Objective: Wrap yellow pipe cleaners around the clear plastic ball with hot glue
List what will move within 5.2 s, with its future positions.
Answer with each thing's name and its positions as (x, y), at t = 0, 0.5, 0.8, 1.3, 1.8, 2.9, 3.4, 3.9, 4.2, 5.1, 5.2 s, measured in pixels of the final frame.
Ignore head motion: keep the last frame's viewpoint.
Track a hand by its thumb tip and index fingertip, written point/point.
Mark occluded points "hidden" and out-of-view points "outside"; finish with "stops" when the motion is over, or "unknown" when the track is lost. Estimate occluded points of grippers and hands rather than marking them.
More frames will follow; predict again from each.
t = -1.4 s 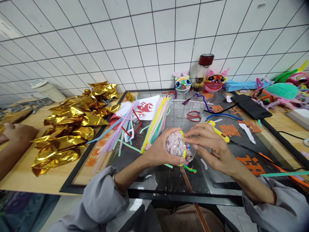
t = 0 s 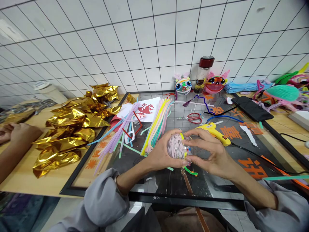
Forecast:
left hand: (188, 165)/(181, 133) (188, 166)/(182, 136) (189, 165)/(183, 137) (189, 165)/(184, 138) (189, 166)/(184, 136) (188, 167)/(183, 139) stops
right hand: (187, 155)/(183, 145) (187, 156)/(182, 145) (188, 155)/(182, 144) (188, 155)/(182, 145) (187, 155)/(182, 145) (186, 157)/(183, 147) (186, 157)/(182, 146) (186, 156)/(182, 146) (186, 156)/(182, 147) (192, 147)/(183, 145) (193, 147)/(184, 145)

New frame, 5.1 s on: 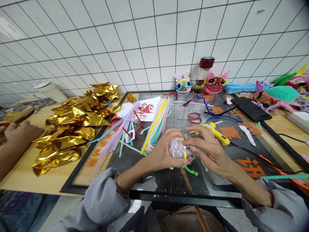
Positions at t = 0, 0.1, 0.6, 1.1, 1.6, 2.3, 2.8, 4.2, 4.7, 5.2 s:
clear plastic ball with pink filling and yellow trim: (180, 150) (180, 149) (180, 149) (182, 148) (182, 148) (182, 148) (183, 149) (182, 149) (184, 145) (185, 140)
left hand: (189, 163)/(184, 139) (188, 163)/(184, 139) (189, 164)/(183, 138) (188, 163)/(182, 138) (187, 161)/(182, 138) (189, 163)/(183, 137) (188, 166)/(184, 139) (188, 167)/(183, 139) (190, 163)/(183, 135) (193, 150)/(187, 129)
right hand: (192, 146)/(183, 144) (192, 146)/(184, 144) (193, 145)/(185, 144) (199, 136)/(198, 139) (210, 131)/(205, 132) (194, 116)/(187, 115) (171, 102)/(171, 99) (180, 93)/(185, 82) (180, 94)/(186, 80) (189, 127)/(185, 113)

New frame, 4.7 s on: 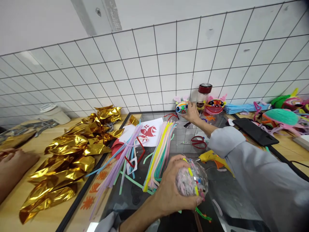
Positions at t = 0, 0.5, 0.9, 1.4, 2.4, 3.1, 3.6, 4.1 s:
clear plastic ball with pink filling and yellow trim: (192, 180) (192, 174) (192, 166) (190, 173) (194, 176) stops
left hand: (201, 206)/(190, 168) (202, 186)/(193, 161) (200, 179)/(191, 157) (200, 186)/(192, 162) (203, 190)/(195, 166) stops
right hand: (182, 115)/(186, 102) (197, 165)/(190, 148) (211, 152)/(201, 146) (199, 165)/(190, 149) (206, 157)/(209, 151) (210, 158)/(208, 147) (210, 158)/(212, 158) (208, 160)/(204, 155)

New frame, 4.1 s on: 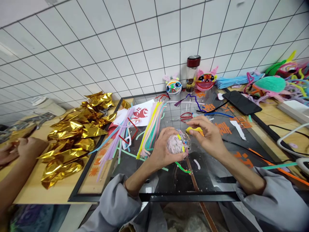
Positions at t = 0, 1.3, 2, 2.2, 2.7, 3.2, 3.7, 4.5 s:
right hand: (190, 129)/(186, 125) (186, 136)/(189, 128) (191, 136)/(178, 136) (190, 137)/(178, 138) (189, 137)/(176, 137) (186, 134)/(188, 138) (189, 135)/(188, 136) (188, 135)/(184, 127)

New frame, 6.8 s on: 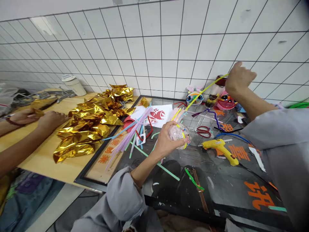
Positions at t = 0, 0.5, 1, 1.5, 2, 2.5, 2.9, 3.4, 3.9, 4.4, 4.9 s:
clear plastic ball with pink filling and yellow trim: (180, 135) (180, 135) (183, 138) (186, 143) (189, 146) (191, 150) stops
yellow hot glue gun: (218, 147) (218, 147) (218, 147) (218, 147) (216, 146) (230, 133) (228, 136) (227, 138) (227, 139) (228, 140) (228, 141)
long yellow pipe cleaner: (203, 91) (211, 115) (189, 187) (196, 200) stops
left hand: (186, 140)/(177, 125) (185, 140)/(176, 125) (189, 145)/(179, 128) (192, 152)/(184, 133) (194, 155)/(187, 136) (195, 158)/(190, 140) (196, 160)/(192, 140) stops
right hand: (228, 66)/(232, 68) (233, 133)/(227, 130) outside (216, 146)/(216, 148) (213, 150)/(223, 151) (227, 139)/(233, 134) (224, 143)/(229, 139) (223, 143)/(228, 144) (224, 144)/(229, 144) (225, 145)/(231, 145) (227, 146)/(232, 146)

